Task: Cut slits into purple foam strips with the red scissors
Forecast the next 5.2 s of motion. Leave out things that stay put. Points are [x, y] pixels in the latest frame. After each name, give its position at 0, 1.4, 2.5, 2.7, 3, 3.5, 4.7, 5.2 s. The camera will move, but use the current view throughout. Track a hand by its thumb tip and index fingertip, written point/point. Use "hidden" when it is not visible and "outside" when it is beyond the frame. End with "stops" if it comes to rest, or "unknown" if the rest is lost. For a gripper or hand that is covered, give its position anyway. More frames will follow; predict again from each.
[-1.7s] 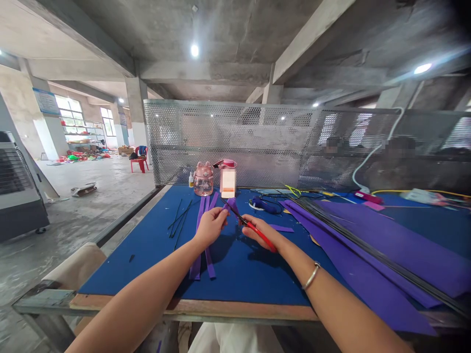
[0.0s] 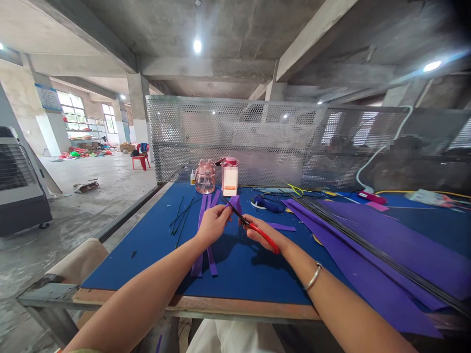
red and yellow handled scissors: [252, 226] [251, 225] [277, 233] [311, 241] [313, 254] [307, 251] stops
purple foam strip: [237, 204] [236, 205] [235, 208] [222, 217] [211, 222] [216, 231] [209, 253] [215, 259]
purple foam strip: [200, 228] [200, 228] [200, 228] [200, 228] [200, 228] [200, 228] [200, 230] [233, 235]
purple foam strip: [210, 253] [210, 253] [210, 253] [210, 253] [210, 253] [210, 253] [207, 227] [243, 241]
purple foam strip: [216, 199] [216, 199] [216, 199] [216, 199] [216, 199] [216, 199] [212, 209] [235, 226]
left hand: [233, 206]/[232, 216] [228, 206]/[229, 211] [214, 198]/[215, 201] [189, 181]/[190, 181] [175, 180]/[173, 183] [200, 201]/[200, 205] [192, 199]/[194, 202] [197, 203]/[197, 208]
right hand: [247, 232]/[239, 228] [245, 233]/[239, 228] [265, 243]/[259, 231] [294, 243]/[293, 233] [315, 257]/[315, 253] [278, 240]/[270, 231] [195, 230]/[207, 218] [240, 236]/[235, 221]

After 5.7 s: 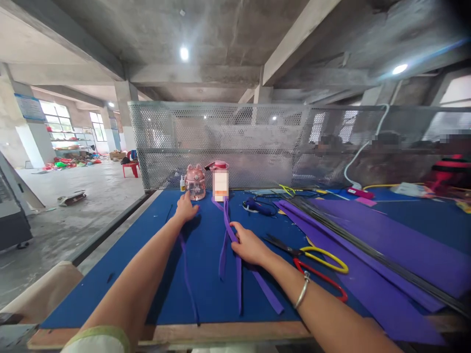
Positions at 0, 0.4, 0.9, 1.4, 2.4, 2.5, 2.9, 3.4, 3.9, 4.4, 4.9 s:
purple foam strip: [185, 260] [197, 261] [200, 257] [184, 260] [184, 260] [184, 260] [184, 260] [184, 260] [184, 260] [184, 260] [180, 264]
purple foam strip: [235, 245] [234, 250] [229, 254] [223, 254] [208, 251] [206, 251] [187, 250] [183, 253] [183, 252] [176, 259] [176, 257]
purple foam strip: [245, 255] [246, 261] [244, 264] [229, 262] [220, 254] [219, 253] [200, 258] [197, 257] [191, 245] [180, 263] [180, 262]
purple foam strip: [224, 241] [224, 245] [223, 250] [221, 250] [212, 247] [211, 247] [209, 225] stops
bunch of thin black wires: [169, 215] [169, 215] [169, 215] [176, 213] [178, 228] [179, 227] [190, 224] [188, 227] [187, 227] [186, 228] [189, 229]
left hand: [197, 207]/[194, 196] [198, 217]/[192, 216] [193, 223]/[196, 223] [178, 224]/[170, 219] [180, 221]/[177, 214] [183, 219]/[180, 213] [191, 223]/[193, 222] [194, 223]/[190, 223] [190, 225]/[186, 216] [186, 226]/[184, 215] [196, 228]/[190, 221]
right hand: [236, 244]/[228, 227] [232, 246]/[223, 229] [229, 255]/[214, 239] [219, 249]/[219, 234] unknown

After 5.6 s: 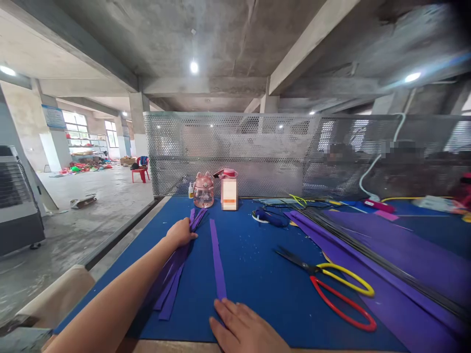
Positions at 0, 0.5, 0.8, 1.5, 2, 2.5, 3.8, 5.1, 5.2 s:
red and yellow handled scissors: [316, 273] [316, 273] [316, 273] [313, 268] [309, 270] [297, 225] [259, 233] [262, 231] [263, 231]
purple foam strip: [179, 265] [176, 253] stops
purple foam strip: [174, 260] [163, 256] stops
purple foam strip: [176, 267] [168, 260] stops
purple foam strip: [218, 259] [238, 261] [220, 248] [234, 192] [200, 216] [238, 217] [239, 237] [249, 232] [243, 231]
bunch of thin black wires: [188, 235] [179, 243] stops
left hand: [196, 235]/[190, 225] [242, 229]/[252, 255] [231, 213]/[235, 219] [205, 175]/[214, 173] [199, 217]/[202, 222] [246, 219]/[241, 229] [235, 239]/[233, 252] [247, 231]/[243, 237] [240, 233]/[237, 240]
right hand: [221, 334]/[208, 318] [241, 315]/[231, 271] [206, 351]/[192, 320] [309, 268]/[293, 255] [316, 282]/[306, 257] [281, 230]/[281, 217] [244, 243]/[244, 222] [246, 234]/[248, 220] unknown

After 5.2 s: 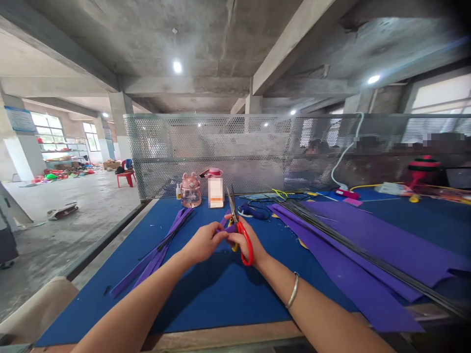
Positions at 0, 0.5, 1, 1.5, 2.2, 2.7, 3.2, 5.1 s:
red and yellow handled scissors: [244, 225] [246, 224] [239, 227] [241, 222] [237, 233] [235, 238] [238, 239] hidden
purple foam strip: [227, 227] [195, 227] [194, 226] [192, 229] [187, 229] [184, 232] [185, 232] [211, 210]
left hand: [226, 230]/[224, 236] [218, 221]/[218, 226] [216, 217]/[217, 225] [226, 232]/[225, 240] [219, 219]/[221, 228] [216, 218]/[218, 225] [216, 220]/[213, 232] [168, 202]/[166, 201]

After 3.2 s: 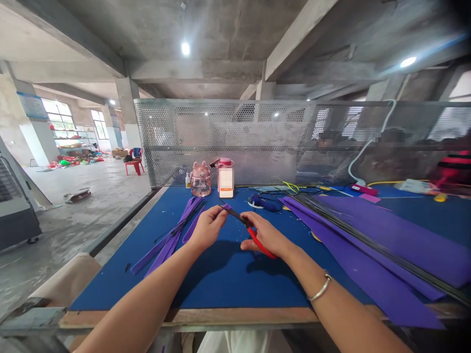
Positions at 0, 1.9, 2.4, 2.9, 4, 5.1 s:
red and yellow handled scissors: [250, 228] hidden hidden [260, 207] [240, 214] [243, 215]
purple foam strip: [197, 220] [222, 200] [221, 209] [211, 212] [201, 213] [205, 216]
left hand: [229, 209]/[225, 221] [180, 189]/[177, 189] [225, 200]/[233, 209] unknown

